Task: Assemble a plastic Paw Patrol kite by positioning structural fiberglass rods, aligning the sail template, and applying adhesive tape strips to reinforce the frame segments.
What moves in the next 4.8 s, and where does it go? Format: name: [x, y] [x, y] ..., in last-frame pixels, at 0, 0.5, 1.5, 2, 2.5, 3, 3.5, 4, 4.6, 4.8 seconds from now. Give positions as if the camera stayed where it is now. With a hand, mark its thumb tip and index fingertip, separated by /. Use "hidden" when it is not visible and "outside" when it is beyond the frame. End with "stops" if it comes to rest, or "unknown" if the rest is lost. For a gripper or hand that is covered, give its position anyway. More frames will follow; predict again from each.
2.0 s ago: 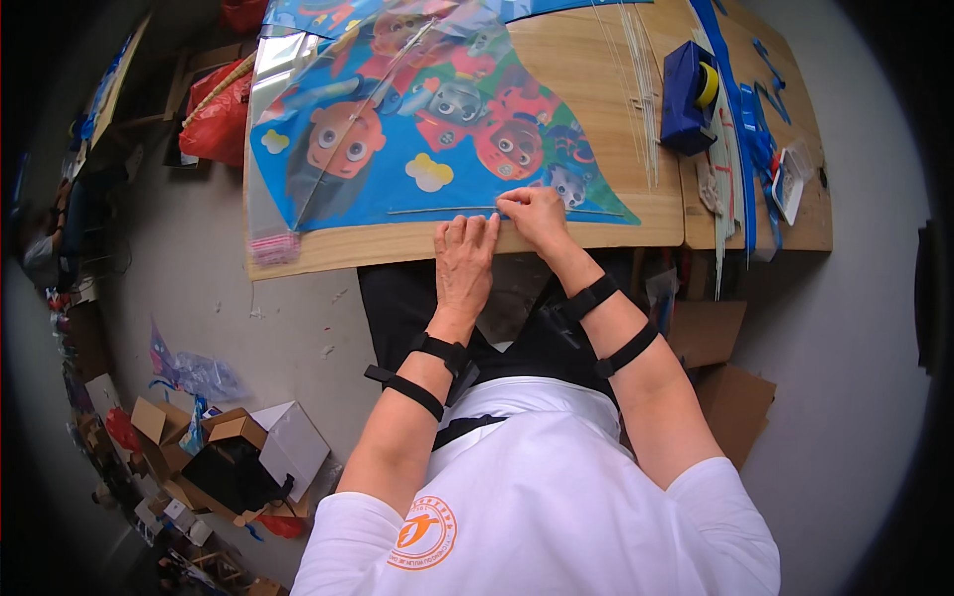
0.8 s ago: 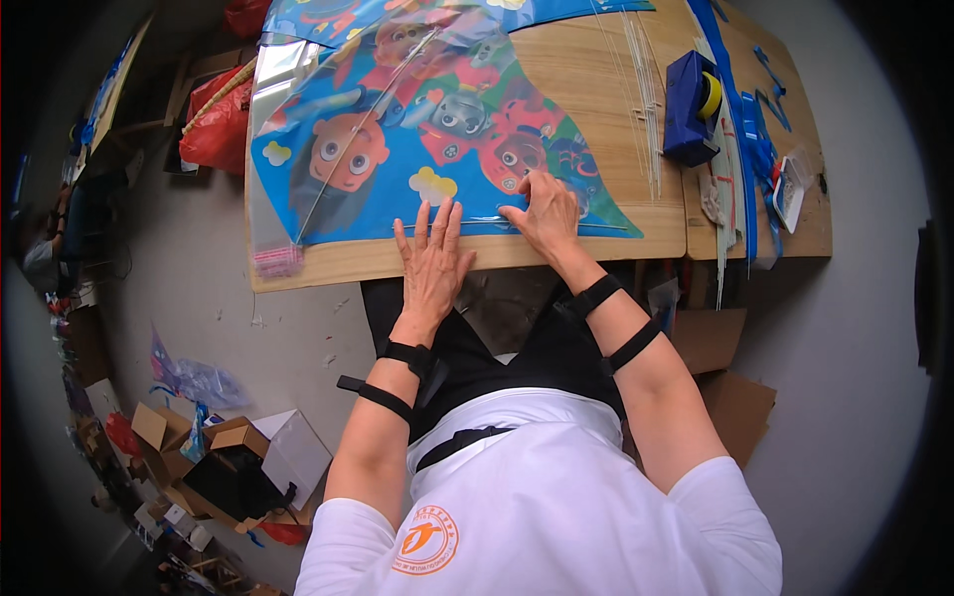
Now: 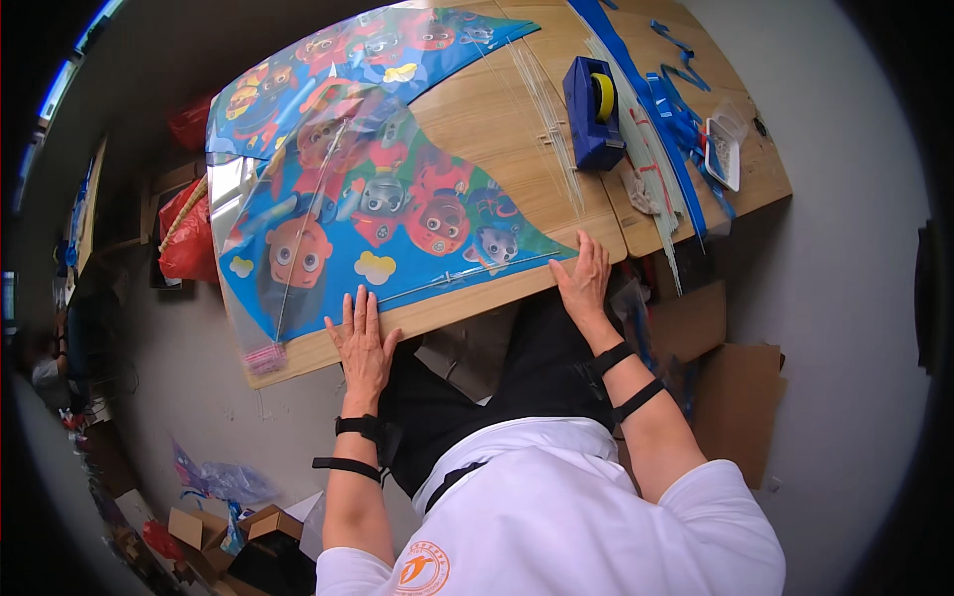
blue Paw Patrol kite sail: [358, 201] [363, 199] [182, 197] [199, 136] [389, 219] [371, 213] [373, 189] [418, 188] [413, 181] [421, 183]
left hand: [397, 330]/[372, 293] [397, 304]/[377, 263] [61, 288]/[61, 266] [40, 266]/[38, 250] [195, 173]/[208, 165] [219, 273]/[252, 259] [463, 354]/[420, 312] [384, 315]/[353, 288] [315, 262]/[308, 258] [342, 259]/[323, 233]
right hand: [553, 261]/[573, 233] [570, 215]/[566, 217] [396, 144]/[371, 111] [416, 52]/[426, 42] [509, 301]/[497, 288] [402, 327]/[399, 310] [505, 230]/[493, 197] [487, 227]/[498, 211] [512, 198]/[519, 189] [503, 213]/[520, 196]

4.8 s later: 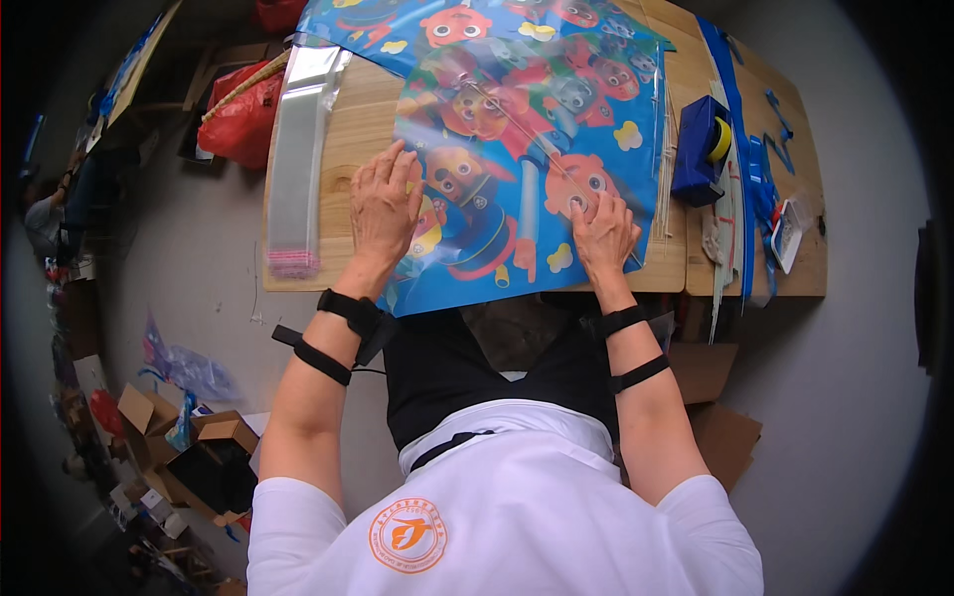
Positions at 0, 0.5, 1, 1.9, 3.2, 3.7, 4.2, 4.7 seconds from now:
blue Paw Patrol kite sail: [519, 142] [517, 147] [516, 143] [545, 143] [530, 144] stops
thin white fiberglass rod: hidden hidden hidden hidden [546, 250] [432, 177] [369, 263] [372, 343]
left hand: [414, 186]/[405, 153] [392, 270]/[383, 231] [452, 301]/[452, 244] [388, 244]/[377, 200] [411, 292]/[391, 269] [395, 236]/[369, 199] [493, 283]/[492, 270] [500, 308]/[511, 302]
right hand: [585, 203]/[605, 193] [601, 200]/[601, 180] [607, 148]/[622, 139] [528, 232]/[531, 197] [629, 323]/[632, 325] [545, 213]/[549, 208] [514, 272]/[517, 263] [516, 312]/[514, 303]

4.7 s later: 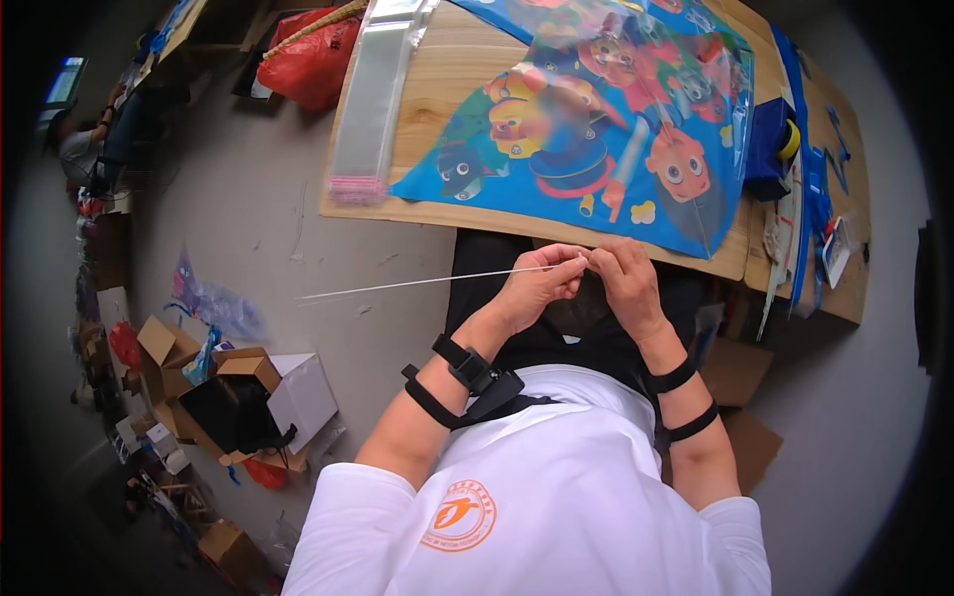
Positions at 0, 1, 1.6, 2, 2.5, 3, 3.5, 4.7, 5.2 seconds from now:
thin white fiberglass rod: [440, 279] [520, 229] [522, 204] [508, 198] [530, 195] [540, 195] [522, 205] stops
left hand: [580, 260]/[589, 257] [525, 234]/[532, 227] [493, 224]/[491, 217] [479, 214]/[476, 181] [477, 241]/[470, 194] [498, 252]/[493, 198] [503, 251]/[512, 215] [516, 216]/[526, 198] [511, 210]/[529, 197]
right hand: [594, 266]/[595, 256] [635, 289]/[644, 273] [556, 210]/[559, 200] [545, 208]/[549, 202] [608, 219]/[620, 193] [674, 245]/[692, 218] [577, 220]/[578, 215] [570, 212]/[569, 209] [570, 211]/[569, 208]

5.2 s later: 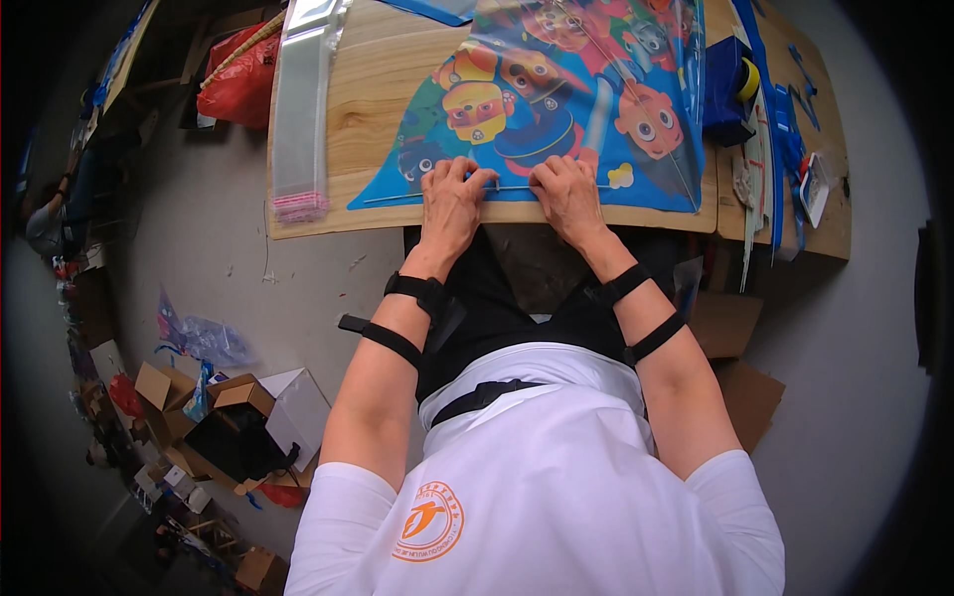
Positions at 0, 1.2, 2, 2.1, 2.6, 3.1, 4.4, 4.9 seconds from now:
right hand: [538, 185]/[536, 182] [540, 187]/[534, 185] [540, 186]/[536, 182] [541, 186]/[537, 183] [541, 188]/[534, 183] [552, 191]/[541, 183] [544, 194]/[548, 179] [653, 211]/[646, 186]

